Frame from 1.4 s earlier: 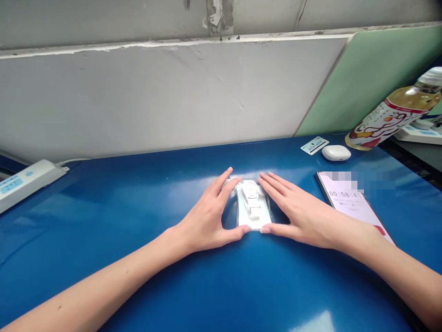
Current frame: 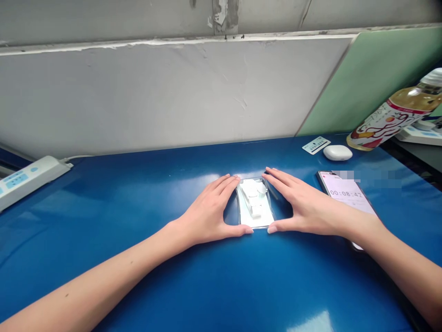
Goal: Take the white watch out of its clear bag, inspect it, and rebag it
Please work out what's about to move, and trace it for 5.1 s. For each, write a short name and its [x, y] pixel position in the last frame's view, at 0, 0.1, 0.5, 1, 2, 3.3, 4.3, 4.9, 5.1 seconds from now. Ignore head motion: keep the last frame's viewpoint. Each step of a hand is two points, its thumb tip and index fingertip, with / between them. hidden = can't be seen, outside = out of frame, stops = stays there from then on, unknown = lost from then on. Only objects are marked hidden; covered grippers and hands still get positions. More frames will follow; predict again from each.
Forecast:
clear plastic bag with card and round tag: [255, 203] [255, 203] [252, 196] [248, 193] [249, 196] [253, 197] stops
left hand: [251, 234]/[243, 181] [250, 233]/[244, 179] [240, 215]/[245, 178] [229, 194]/[234, 186] [239, 217]/[234, 180] [239, 225]/[236, 186] [236, 219]/[239, 180] [239, 227]/[238, 183] [240, 225]/[237, 183]
right hand: [270, 231]/[263, 174] [270, 230]/[263, 171] [268, 210]/[261, 171] [273, 204]/[259, 187] [275, 210]/[266, 174] [281, 219]/[271, 176] [272, 196]/[262, 177] [277, 218]/[264, 179] [277, 216]/[264, 179]

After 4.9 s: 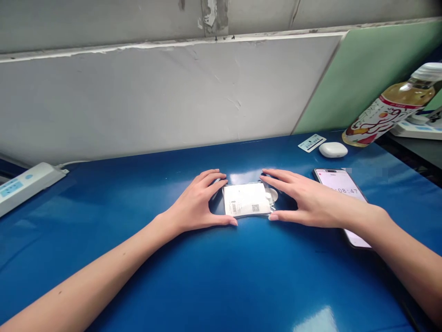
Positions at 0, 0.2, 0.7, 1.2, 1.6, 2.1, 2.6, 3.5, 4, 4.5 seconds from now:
white wristwatch: hidden hidden hidden hidden hidden [263, 194] [264, 195] [271, 195] [275, 194] [270, 193]
left hand: [236, 228]/[235, 184] [236, 226]/[233, 184] [237, 227]/[232, 185] [235, 224]/[235, 184] [235, 220]/[233, 187] [230, 213]/[229, 185] [236, 215]/[233, 187] [234, 213]/[232, 187] [233, 213]/[233, 186] [232, 217]/[232, 185]
right hand: [273, 218]/[260, 179] [273, 216]/[260, 179] [275, 219]/[266, 176] [258, 212]/[255, 184] [270, 198]/[254, 183] [273, 190]/[270, 198] [271, 201]/[259, 190] [279, 197]/[273, 195] [272, 204]/[266, 192] [267, 198]/[260, 195]

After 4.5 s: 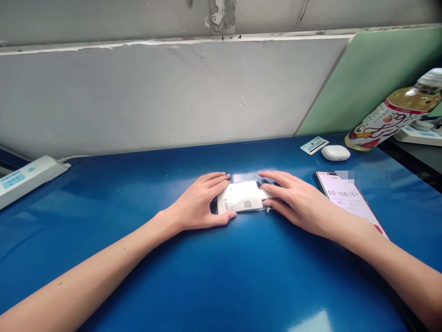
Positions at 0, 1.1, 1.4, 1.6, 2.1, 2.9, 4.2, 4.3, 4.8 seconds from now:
white wristwatch: [271, 194] [286, 198] [254, 164] [237, 184] [236, 180] [235, 178] [240, 183] [241, 184] [251, 153]
clear plastic bag with card and round tag: [243, 196] [243, 199] [224, 198] stops
left hand: [232, 216]/[233, 185] [245, 213]/[249, 198] [248, 205]/[261, 223] [255, 201]/[271, 219] [250, 194]/[262, 213] [248, 187]/[257, 208] [258, 203]/[269, 218] [259, 202]/[268, 216] [265, 212]/[261, 191]
right hand: [268, 199]/[261, 195] [262, 203]/[262, 181] [245, 157]/[243, 172] [235, 149]/[218, 162] [245, 144]/[218, 164] [246, 146]/[215, 163] [229, 169]/[214, 161] [231, 170]/[219, 152] [252, 133]/[252, 138]

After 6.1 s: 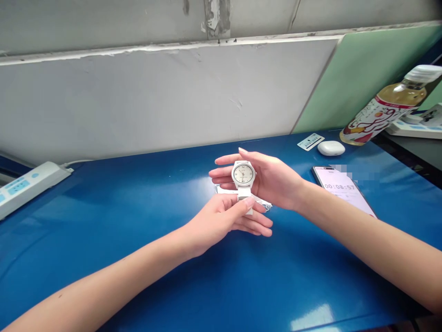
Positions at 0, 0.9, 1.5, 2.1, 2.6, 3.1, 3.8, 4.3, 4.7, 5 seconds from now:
white wristwatch: [243, 180] [239, 177] [240, 174] [248, 186] [261, 190] [264, 188] [260, 190] [262, 189] [256, 190] [258, 191]
clear plastic bag with card and round tag: [251, 197] [251, 197] [251, 197] [246, 200] [245, 196] stops
left hand: [260, 196]/[268, 214] [257, 191]/[262, 203] [250, 188]/[261, 198] [233, 197]/[243, 186] [245, 213]/[242, 182] [237, 208]/[239, 182] stops
right hand: [237, 149]/[219, 163] [245, 140]/[228, 158] [242, 141]/[226, 155] [260, 197]/[242, 176] [269, 193]/[255, 187] [284, 194]/[273, 190] [273, 196]/[257, 190] [282, 203]/[264, 193] [274, 206]/[256, 194] [278, 207]/[267, 198]

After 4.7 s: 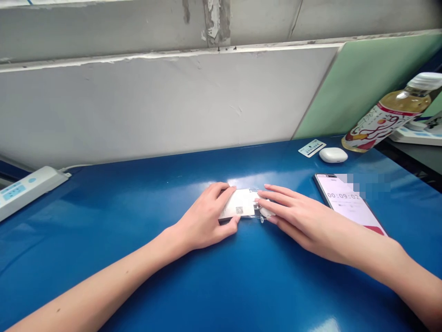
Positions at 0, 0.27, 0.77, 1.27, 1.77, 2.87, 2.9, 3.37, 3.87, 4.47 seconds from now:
right hand: [275, 216]/[257, 202] [279, 217]/[268, 206] [265, 234]/[252, 208] [276, 206]/[271, 204] [265, 224]/[252, 200] [267, 226]/[246, 202] [268, 227]/[246, 203] [264, 226]/[247, 202] [261, 220]/[246, 201] [251, 231]/[247, 206]

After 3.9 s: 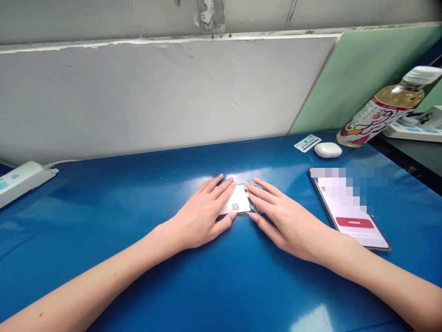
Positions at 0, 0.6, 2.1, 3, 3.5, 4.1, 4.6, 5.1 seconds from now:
white wristwatch: hidden hidden [241, 195] [229, 184] [230, 184] [232, 184] [232, 184] [230, 180]
clear plastic bag with card and round tag: [238, 199] [237, 200] [242, 199] [231, 189] [232, 188] [233, 188] [233, 188] [229, 182]
left hand: [234, 215]/[237, 186] [235, 216]/[240, 186] [236, 227]/[227, 168] [225, 207]/[224, 169] [226, 207]/[226, 170] [228, 210]/[224, 171] [228, 209]/[225, 170] [222, 203]/[225, 174]
right hand: [255, 215]/[241, 197] [244, 226]/[241, 201] [264, 192]/[253, 172] [239, 207]/[233, 173] [241, 210]/[233, 169] [246, 214]/[239, 163] [248, 214]/[239, 165] [251, 189]/[253, 182]

